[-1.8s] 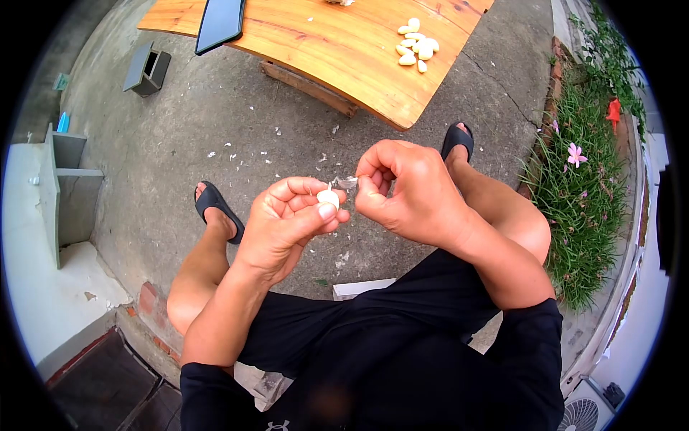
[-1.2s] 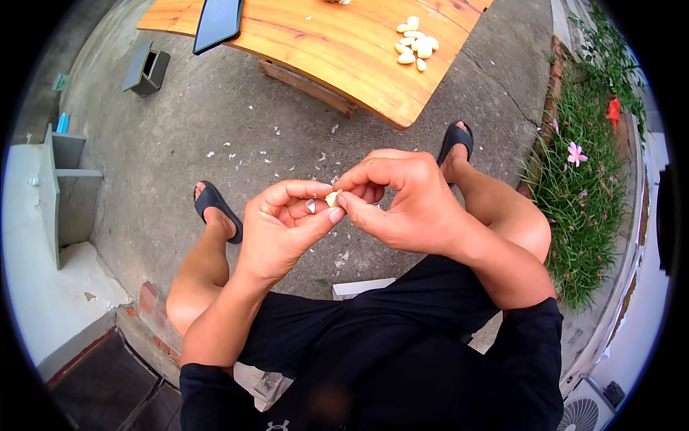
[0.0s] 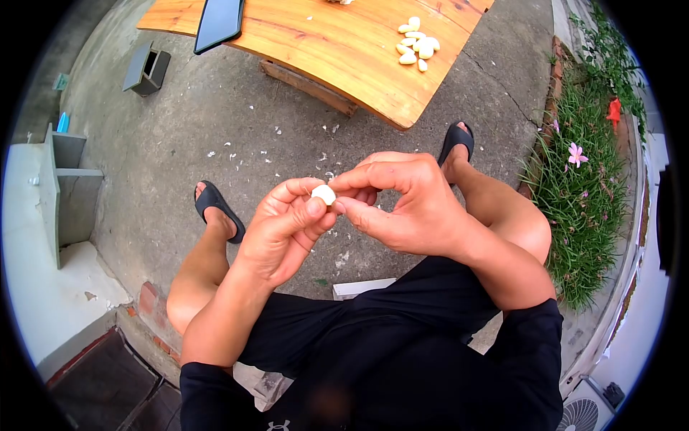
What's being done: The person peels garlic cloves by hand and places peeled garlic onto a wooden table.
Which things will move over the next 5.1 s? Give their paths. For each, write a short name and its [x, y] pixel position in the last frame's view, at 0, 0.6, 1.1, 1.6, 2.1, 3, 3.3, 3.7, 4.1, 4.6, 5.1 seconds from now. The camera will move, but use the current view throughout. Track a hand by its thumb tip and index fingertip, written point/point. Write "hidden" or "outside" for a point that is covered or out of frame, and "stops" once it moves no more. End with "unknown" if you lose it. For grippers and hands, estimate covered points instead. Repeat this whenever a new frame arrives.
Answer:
garlic clove: [324, 195] [325, 204] [326, 205] [331, 210] [328, 201] [330, 200] [333, 201] [334, 198] [332, 205] [332, 199] [340, 205]
left hand: [312, 201]/[318, 183] [314, 209]/[321, 192] [314, 208]/[323, 194] [317, 211]/[327, 200] [315, 204]/[323, 190] [314, 205]/[324, 184] [317, 206]/[328, 187] [315, 201]/[326, 190] [321, 210]/[322, 200] [321, 204]/[329, 190] [334, 213]/[339, 191]
right hand: [346, 204]/[335, 188] [342, 206]/[338, 203] [343, 210]/[340, 206] [349, 213]/[342, 208] [349, 200]/[345, 192] [354, 204]/[349, 196] [355, 206]/[357, 199] [352, 202]/[349, 190] [349, 209]/[348, 204] [349, 205]/[349, 199] [355, 202]/[359, 198]

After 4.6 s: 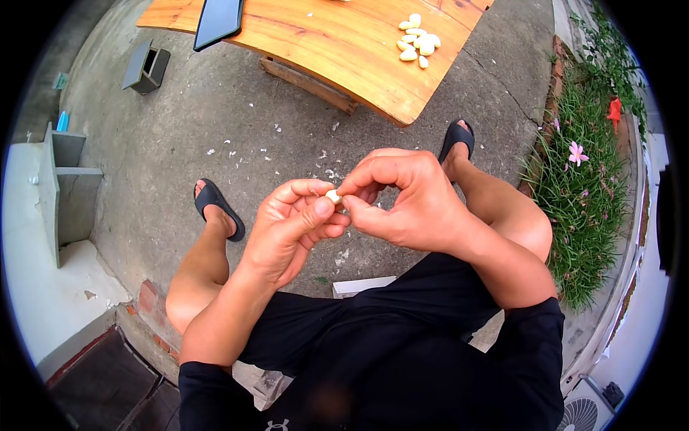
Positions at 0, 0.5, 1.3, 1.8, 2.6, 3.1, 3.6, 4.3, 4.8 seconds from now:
left hand: [321, 201]/[329, 187] [334, 210]/[339, 188] [314, 199]/[326, 183] [317, 208]/[324, 187] [317, 203]/[330, 182] [315, 197]/[332, 179] [314, 199]/[313, 186] stops
right hand: [349, 202]/[349, 196] [356, 199]/[360, 195] [350, 208]/[347, 201] [349, 213]/[356, 211] [359, 194]/[364, 187] [368, 191]/[362, 183] [351, 200]/[347, 190] [350, 202]/[356, 191] [347, 201]/[351, 192]

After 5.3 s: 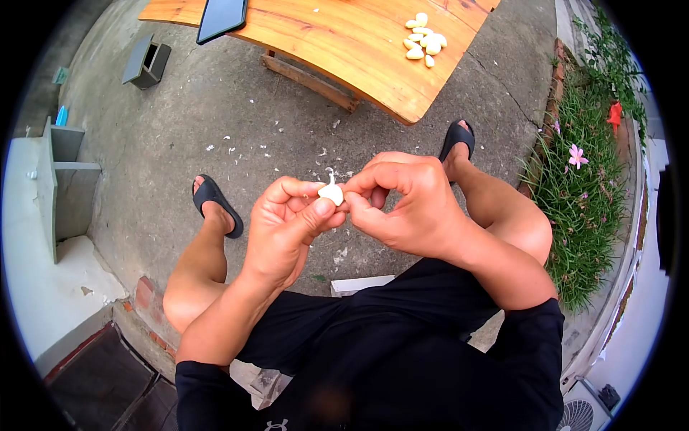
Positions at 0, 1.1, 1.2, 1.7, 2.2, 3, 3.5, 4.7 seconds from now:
garlic clove: [332, 194] [335, 193] [335, 193] [339, 199] [339, 198] [335, 196] [341, 207] [338, 203]
left hand: [323, 203]/[319, 187] [328, 202]/[327, 182] [325, 203]/[325, 181] [330, 206]/[332, 186] [332, 208]/[331, 185] [323, 197]/[330, 178] [328, 206]/[341, 189] [329, 210]/[331, 191]
right hand: [352, 201]/[353, 192] [366, 192]/[364, 180] [363, 198]/[360, 184] [371, 184]/[377, 179] [364, 199]/[358, 192] [373, 194]/[375, 187] [361, 205]/[362, 198] [355, 206]/[351, 199]

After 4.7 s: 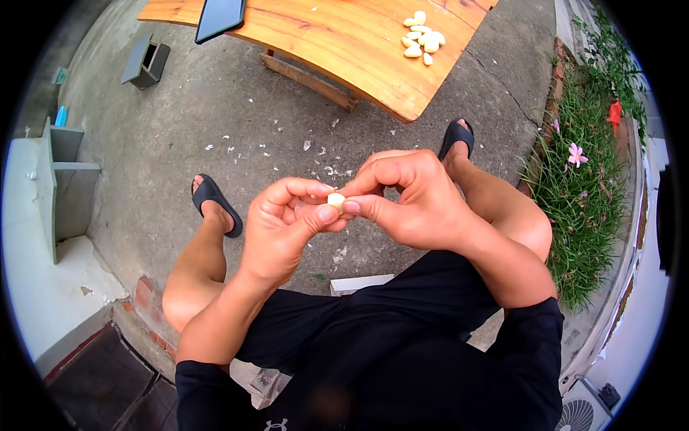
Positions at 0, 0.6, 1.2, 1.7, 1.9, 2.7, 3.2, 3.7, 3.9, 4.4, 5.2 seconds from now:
garlic clove: [336, 201] [335, 200] [333, 201] [330, 196] [332, 201] [323, 195] [332, 201] stops
left hand: [327, 209]/[329, 189] [327, 206]/[332, 190] [326, 207]/[331, 190] [321, 202]/[323, 180] [332, 211]/[335, 189] [316, 203]/[318, 185] [282, 171]/[301, 197] [307, 185]/[332, 212] [306, 183]/[329, 205] [314, 197]/[329, 207] [317, 201]/[332, 187]
right hand: [353, 204]/[350, 197] [347, 200]/[342, 200] [341, 202]/[341, 202] [335, 195]/[330, 195] [335, 195]/[335, 201] [337, 203]/[325, 198] [342, 213]/[333, 192] [343, 203]/[332, 190] [339, 209]/[327, 183] [347, 205]/[347, 198] [349, 211]/[351, 204]

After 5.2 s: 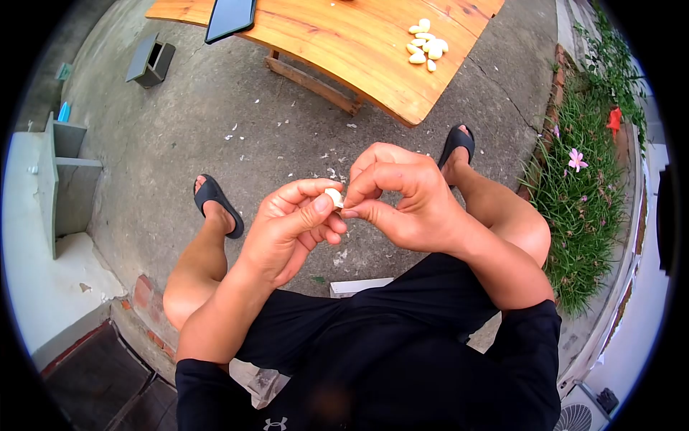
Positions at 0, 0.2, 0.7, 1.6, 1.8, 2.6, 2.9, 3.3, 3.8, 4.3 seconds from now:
garlic clove: [334, 198] [325, 193] [333, 206] [344, 212] [345, 211] [336, 202] [335, 197] [336, 199] stops
left hand: [322, 199]/[337, 186] [309, 189]/[328, 177] [309, 190]/[336, 198] [330, 203]/[335, 208] [331, 201]/[338, 206] [342, 215]/[336, 181] [339, 217]/[334, 181] [341, 216]/[337, 178] [333, 213]/[336, 183] [334, 217]/[339, 186]
right hand: [353, 210]/[356, 203] [360, 207]/[359, 195] [354, 215]/[334, 188] [341, 194]/[342, 201] [338, 190]/[341, 202] [344, 195]/[344, 195] [354, 180]/[353, 183] [340, 200]/[343, 194] [343, 196]/[338, 199] [346, 196]/[340, 198]

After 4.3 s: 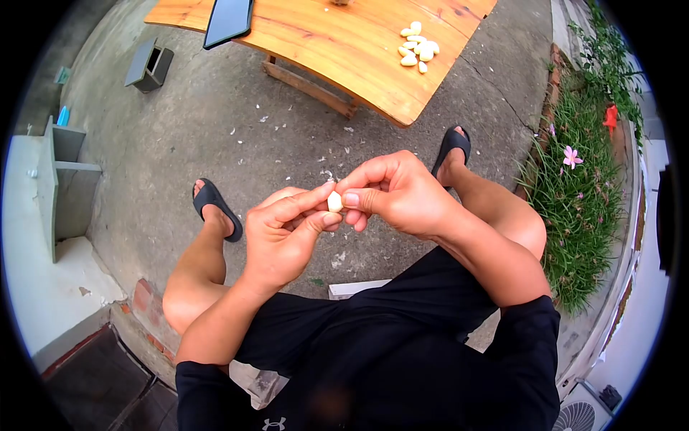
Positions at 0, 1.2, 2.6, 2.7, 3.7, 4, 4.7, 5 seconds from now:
left hand: [329, 216]/[334, 185] [325, 209]/[323, 178] [319, 205]/[322, 195] [316, 205]/[319, 192] [315, 194]/[332, 188] [318, 201]/[332, 194] [319, 205]/[332, 191] [316, 201]/[327, 181]
right hand: [341, 195]/[335, 197] [342, 197]/[346, 198] [334, 204]/[321, 187] [332, 205]/[318, 184] [345, 190]/[334, 177] [348, 199]/[335, 190] [354, 197]/[340, 186] [352, 199]/[339, 186]

